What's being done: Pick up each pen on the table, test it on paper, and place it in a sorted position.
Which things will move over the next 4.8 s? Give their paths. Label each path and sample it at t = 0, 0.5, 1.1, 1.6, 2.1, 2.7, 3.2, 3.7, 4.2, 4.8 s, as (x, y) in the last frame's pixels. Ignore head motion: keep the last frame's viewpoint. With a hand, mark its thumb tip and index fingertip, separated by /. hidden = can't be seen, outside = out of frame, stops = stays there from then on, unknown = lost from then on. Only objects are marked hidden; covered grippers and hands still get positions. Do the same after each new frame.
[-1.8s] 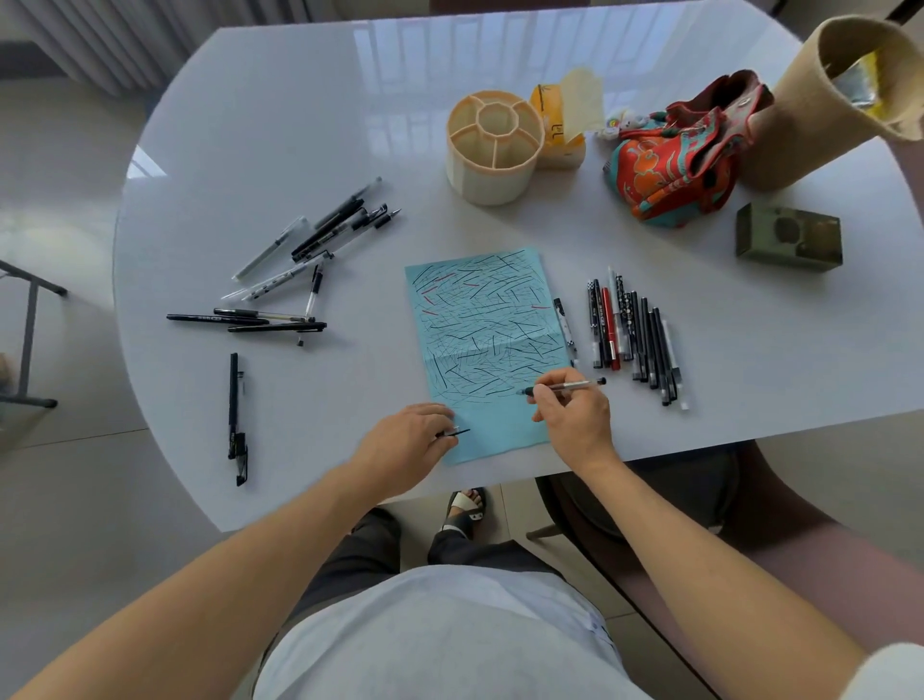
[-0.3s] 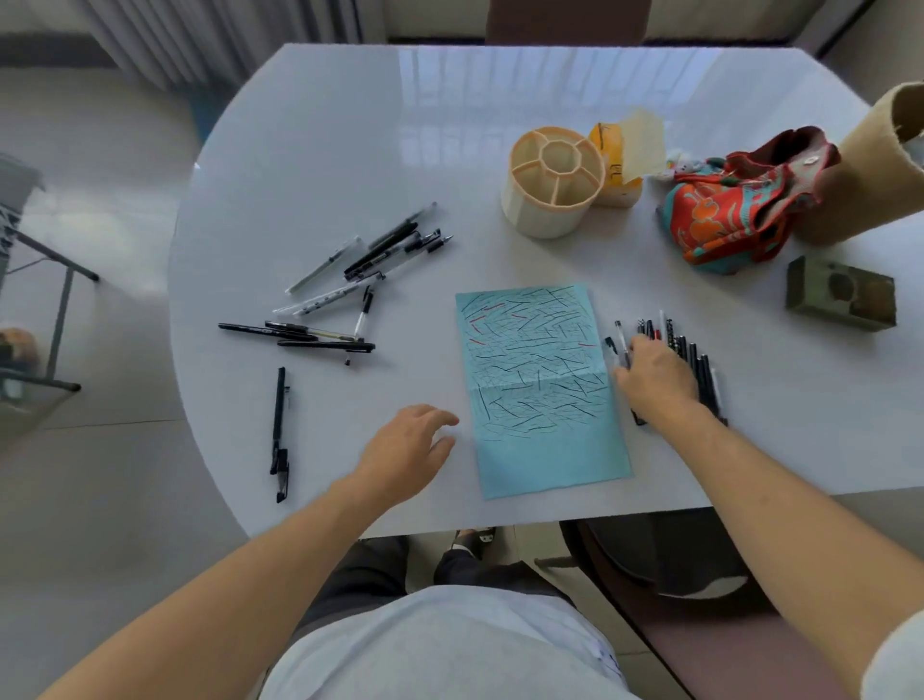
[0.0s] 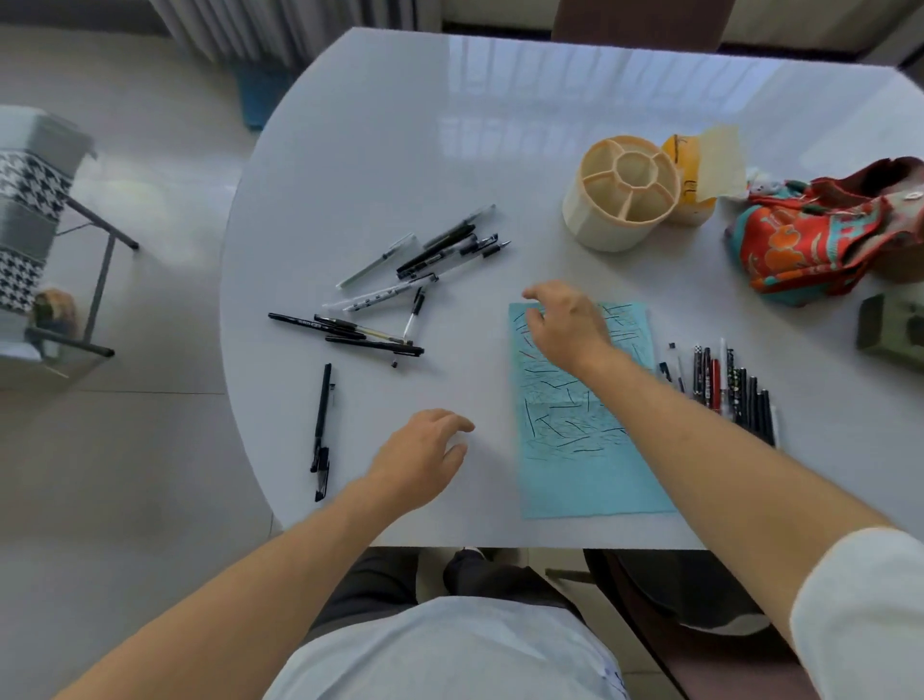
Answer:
clear pen with black grip: (474, 260) (463, 260) (660, 469) (701, 459) (644, 390) (661, 390) stops
white patterned pen: (390, 292) (390, 292) (390, 292) (390, 292) (390, 292) (390, 292) (429, 278) (600, 442) (633, 467) (632, 473)
left hand: (460, 441)/(470, 424) (438, 448)/(449, 431) (532, 481)/(522, 428) (532, 487)/(526, 431) (505, 486)/(500, 428) (470, 454)/(474, 413) (427, 432)/(433, 405) (542, 464)/(539, 469) (523, 477)/(519, 468) (535, 477)/(530, 466)
right hand: (536, 310)/(529, 295) (500, 276)/(489, 265) (639, 460)/(633, 456) (686, 451)/(676, 454) (648, 408)/(672, 418) (433, 298)/(422, 289) (455, 298)/(457, 291) (594, 432)/(585, 445) (613, 460)/(605, 457) (612, 467)/(611, 468)

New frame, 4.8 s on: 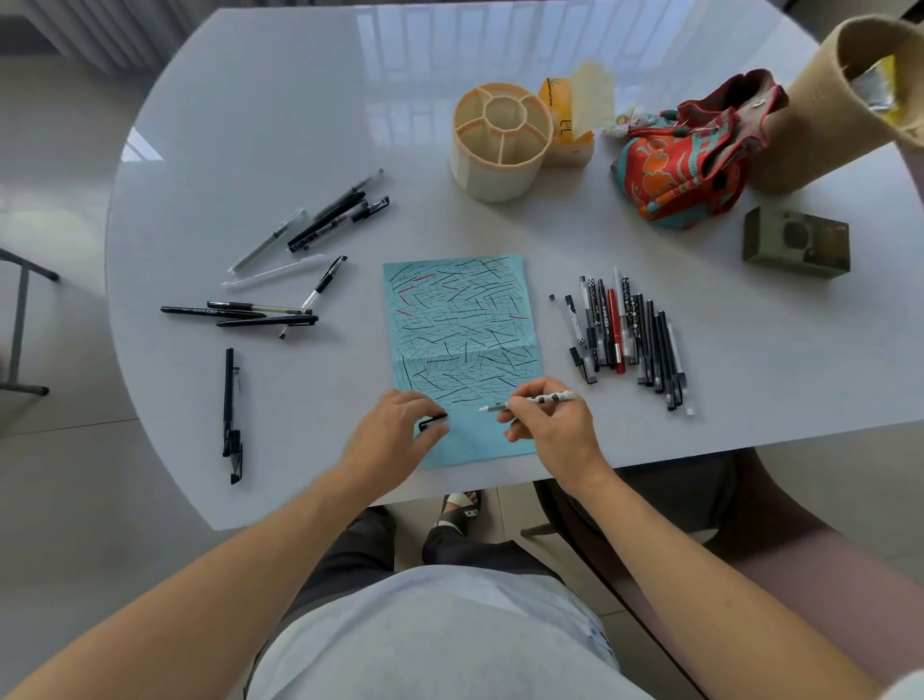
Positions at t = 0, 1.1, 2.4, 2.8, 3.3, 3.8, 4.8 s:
white patterned pen: (530, 401) (559, 317) (562, 331) stops
clear pen with black cap: (315, 296) (315, 296) (507, 391) (529, 404) (526, 400) (569, 382) (503, 401)
left hand: (446, 423)/(443, 415) (379, 412)/(390, 395) (455, 405)/(441, 411) (480, 423)/(478, 435) (475, 415)/(469, 427) (441, 418)/(438, 417) (457, 424)/(452, 427)
right hand: (513, 400)/(514, 401) (572, 318)/(568, 315) (489, 387)/(482, 388) (510, 396)/(506, 406) (510, 394)/(507, 401) (544, 380)/(538, 386) (484, 402)/(484, 406)

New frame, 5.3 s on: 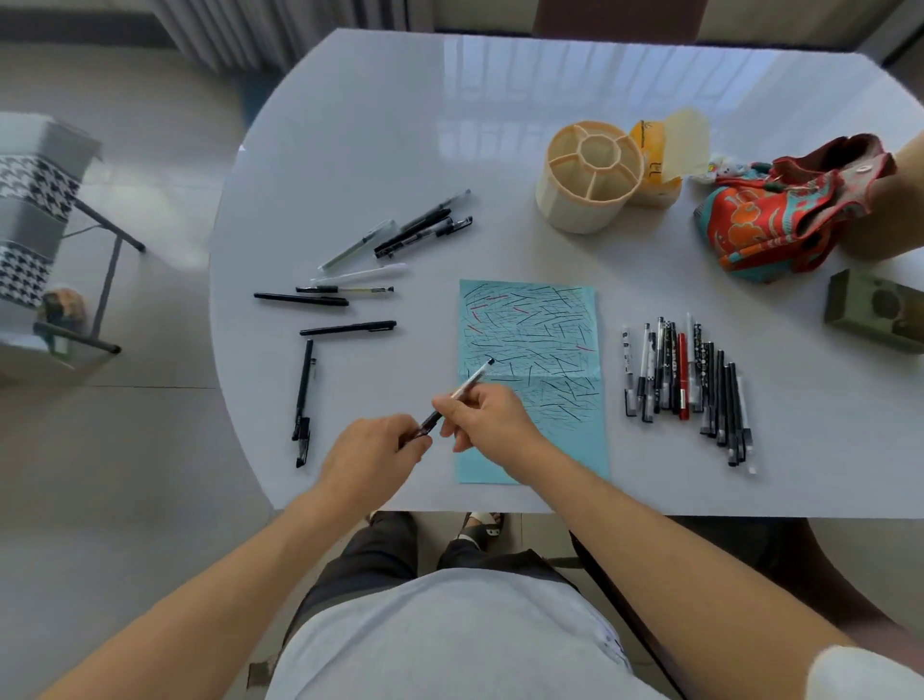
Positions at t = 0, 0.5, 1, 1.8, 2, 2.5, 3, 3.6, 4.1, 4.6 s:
clear pen with black cap: (453, 397) (323, 398) stops
black pen: (348, 328) (348, 326) (449, 350) (611, 418) (582, 423) (602, 427) (564, 422) (616, 348) (608, 362) (608, 362)
black pen: (300, 299) (300, 299) (300, 299) (300, 299) (300, 299) (300, 299) (300, 299) (300, 299) (297, 296) (443, 328)
left hand: (424, 435)/(413, 453) (310, 433)/(288, 467) (381, 407)/(365, 425) (510, 448)/(504, 442) (505, 452)/(500, 450) (527, 436)/(524, 434) (532, 440)/(522, 448) (439, 412)/(450, 398) (393, 417)/(408, 411) (409, 388)/(412, 374)
right hand: (438, 397)/(445, 413) (381, 329)/(367, 320) (440, 378)/(444, 373) (602, 414)/(594, 412) (569, 423)/(559, 415) (592, 426)/(590, 424) (553, 423)/(552, 428) (611, 355)/(620, 346) (327, 302)/(316, 298) (426, 337)/(424, 337)

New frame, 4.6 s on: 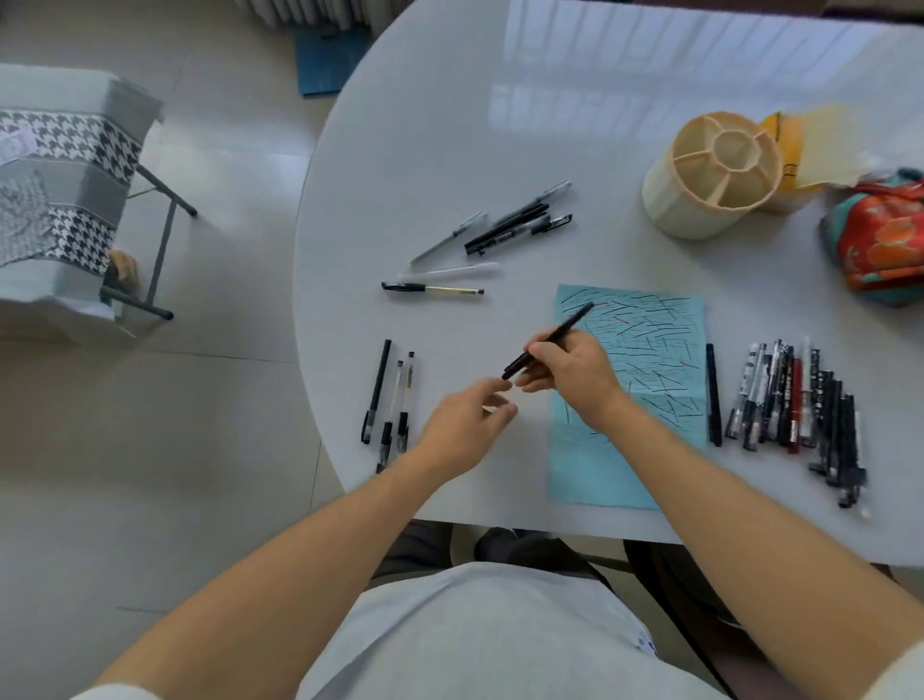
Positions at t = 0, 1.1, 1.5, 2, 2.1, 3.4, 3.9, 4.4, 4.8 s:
black pen: (549, 341) (717, 457) (735, 457) (663, 463) (654, 459) (715, 388) stops
yellow pen with black cap: (433, 289) (433, 289) (433, 289) (433, 289) (433, 289) (433, 289) (472, 305) (660, 427) (732, 460)
left hand: (511, 403)/(510, 387) (592, 474)/(585, 464) (591, 477)/(584, 471) (613, 469)/(603, 474) (607, 465)/(596, 479) (550, 443)/(558, 415) (495, 412)/(482, 381) (593, 441)/(597, 444) (581, 469)/(579, 465)
right hand: (531, 350)/(529, 350) (713, 455)/(711, 453) (731, 459)/(727, 463) (673, 460)/(667, 464) (650, 455)/(643, 465) (534, 328)/(524, 315) (508, 316)/(508, 316) (637, 424)/(629, 431) (701, 448)/(694, 450)

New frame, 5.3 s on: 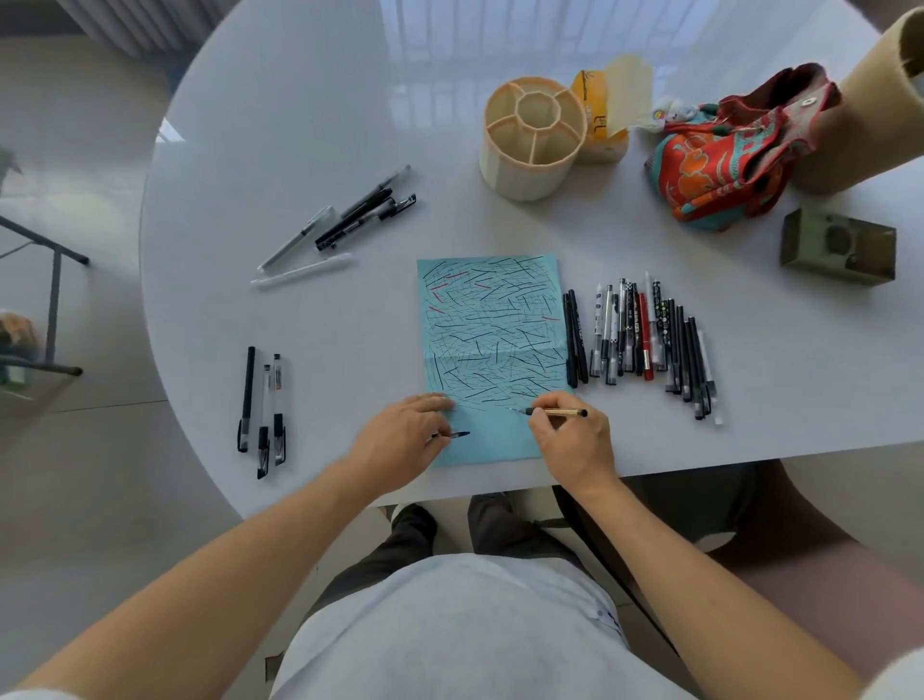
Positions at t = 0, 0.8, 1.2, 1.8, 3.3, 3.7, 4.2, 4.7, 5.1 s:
yellow pen with black cap: (553, 411) (497, 392) (373, 378) (299, 405) (298, 417) stops
translucent white pen: (302, 271) (302, 271) (302, 271) (299, 274) (573, 407) (584, 403) (548, 392) (400, 396) (294, 401)
left hand: (447, 434)/(450, 434) (446, 419)/(447, 426) (365, 421)/(351, 444) (303, 445)/(277, 470) (488, 413)/(477, 417) (493, 407)/(486, 409) (498, 408)/(493, 411) (385, 425)/(374, 448) (292, 430)/(288, 436)
right hand: (539, 412)/(533, 414) (479, 394)/(477, 406) (394, 327)/(404, 341) (329, 269)/(316, 263) (559, 401)/(553, 405) (571, 398)/(563, 401) (536, 390)/(530, 398) (384, 387)/(391, 409) (359, 263)/(361, 263)

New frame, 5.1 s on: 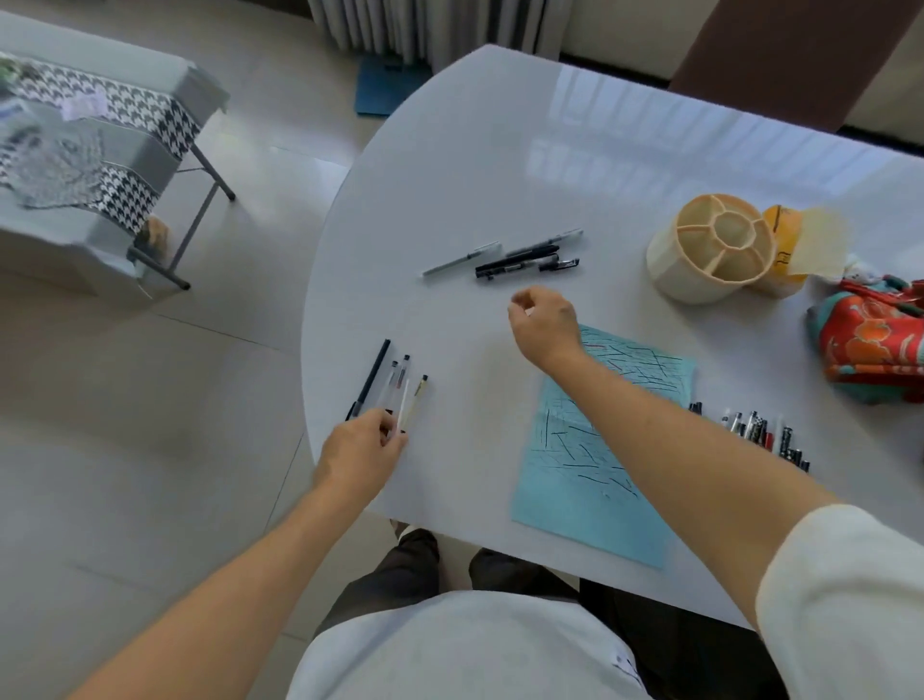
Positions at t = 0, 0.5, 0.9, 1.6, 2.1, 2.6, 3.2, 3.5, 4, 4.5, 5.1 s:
clear pen with black cap: (540, 268) (520, 283) (572, 413) (710, 509) (721, 528) (695, 515) (681, 498) (638, 471) (456, 400) (420, 402) (416, 425)
black pen with white markings: (517, 267) (517, 267) (517, 267) (517, 267) (517, 267) (517, 267) (517, 267) (517, 267) (517, 267) (511, 285) (608, 486)
left hand: (399, 431)/(393, 436) (403, 427)/(402, 421) (526, 431)/(531, 429) (582, 487)/(579, 481) (587, 487)/(580, 480) (587, 486)/(585, 481) (597, 489)/(600, 475) (587, 480)/(589, 480) (445, 435)/(435, 441) (418, 445)/(411, 433) (556, 495)/(536, 501)
right hand: (516, 305)/(514, 304) (541, 298)/(533, 287) (558, 422)/(550, 423) (697, 503)/(691, 502) (709, 523)/(697, 524) (687, 512)/(675, 513) (677, 495)/(669, 494) (631, 471)/(623, 472) (540, 308)/(537, 314) (535, 289)/(526, 276) (600, 477)/(585, 491)

